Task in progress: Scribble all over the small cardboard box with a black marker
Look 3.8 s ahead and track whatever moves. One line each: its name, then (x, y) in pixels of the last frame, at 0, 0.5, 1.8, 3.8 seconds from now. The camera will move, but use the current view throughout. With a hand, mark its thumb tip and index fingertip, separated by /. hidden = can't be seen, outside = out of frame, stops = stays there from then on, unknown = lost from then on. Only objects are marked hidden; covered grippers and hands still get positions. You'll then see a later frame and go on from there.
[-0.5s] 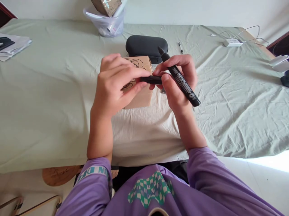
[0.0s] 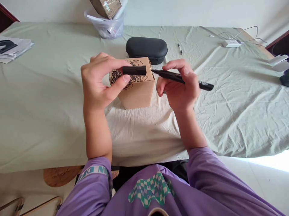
small cardboard box with scribbles: (134, 83) (134, 83) (135, 80) (139, 72)
black marker: (183, 79) (176, 82) (154, 96) (154, 96)
black marker cap: (134, 71) (147, 86) hidden hidden
smartphone: hidden hidden (164, 82) (191, 48)
left hand: (128, 77)/(134, 66) (146, 88)/(150, 86) (130, 89)/(120, 52) (138, 86)/(120, 44)
right hand: (178, 67)/(160, 71) (161, 72)/(152, 79) (159, 86)/(165, 81) (206, 37)/(165, 54)

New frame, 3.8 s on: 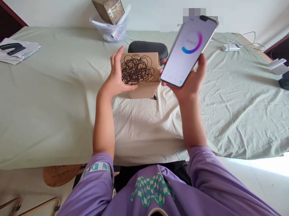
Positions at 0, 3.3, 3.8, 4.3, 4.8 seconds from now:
small cardboard box with scribbles: (140, 74) (148, 73) (148, 56) (147, 36) (147, 79)
smartphone: (189, 52) hidden (177, 87) hidden hidden
left hand: (139, 87)/(123, 47) (105, 75)/(121, 76) unknown
right hand: (202, 42)/(164, 57) (162, 106)/(179, 41) (160, 106)/(189, 28) (164, 93)/(189, 32) (155, 111)/(169, 40)

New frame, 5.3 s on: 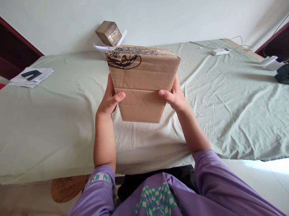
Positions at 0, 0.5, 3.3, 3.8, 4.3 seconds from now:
small cardboard box with scribbles: (143, 83) (148, 71) (153, 85) (146, 89) (132, 87)
left hand: (123, 99)/(120, 69) (153, 104)/(130, 68) (123, 122)/(129, 76) (138, 116)/(123, 67) (128, 108)/(104, 63)
right hand: (159, 94)/(167, 56) (163, 85)/(167, 56) (169, 117)/(178, 48) (169, 122)/(180, 56) unknown

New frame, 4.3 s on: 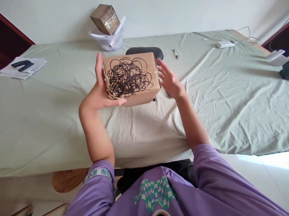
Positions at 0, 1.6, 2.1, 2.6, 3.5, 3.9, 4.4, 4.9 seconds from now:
small cardboard box with scribbles: (132, 79) (135, 82) (140, 82) (153, 90) (149, 85) (148, 85) (128, 79) (136, 80)
black marker: (154, 99) (157, 83) (171, 70) (177, 84) (184, 74) (170, 76) (157, 89) (166, 72)
black marker cap: hidden hidden hidden hidden hidden hidden (155, 93) (161, 72)
left hand: (127, 102)/(100, 50) (132, 99)/(115, 61) (135, 99)/(120, 61) (148, 110)/(137, 67) (142, 107)/(133, 71) (145, 107)/(135, 71) (124, 94)/(113, 68) (128, 89)/(114, 62)

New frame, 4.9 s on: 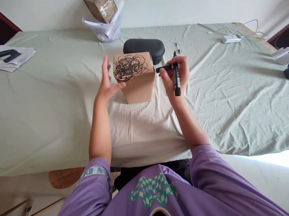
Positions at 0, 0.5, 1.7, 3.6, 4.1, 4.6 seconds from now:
black marker: (176, 74) (181, 85) (155, 90) hidden hidden (157, 93)
black marker cap: (163, 68) (135, 79) (154, 84) hidden hidden hidden
smartphone: (174, 86) (174, 86) (174, 86) (137, 86) (140, 83) (191, 49)
left hand: (126, 86)/(110, 56) (135, 85)/(135, 75) (127, 90)/(110, 55) unknown
right hand: (160, 69)/(168, 66) (175, 69)/(156, 69) (159, 88)/(154, 82) (137, 111)/(121, 91) (154, 79)/(122, 81) (208, 43)/(170, 52)

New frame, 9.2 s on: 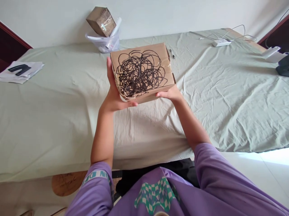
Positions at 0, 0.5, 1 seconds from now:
small cardboard box with scribbles: (142, 73) (138, 74) (133, 83)
right hand: (153, 97)/(148, 69) (148, 102)/(152, 62) (156, 88)/(146, 66)

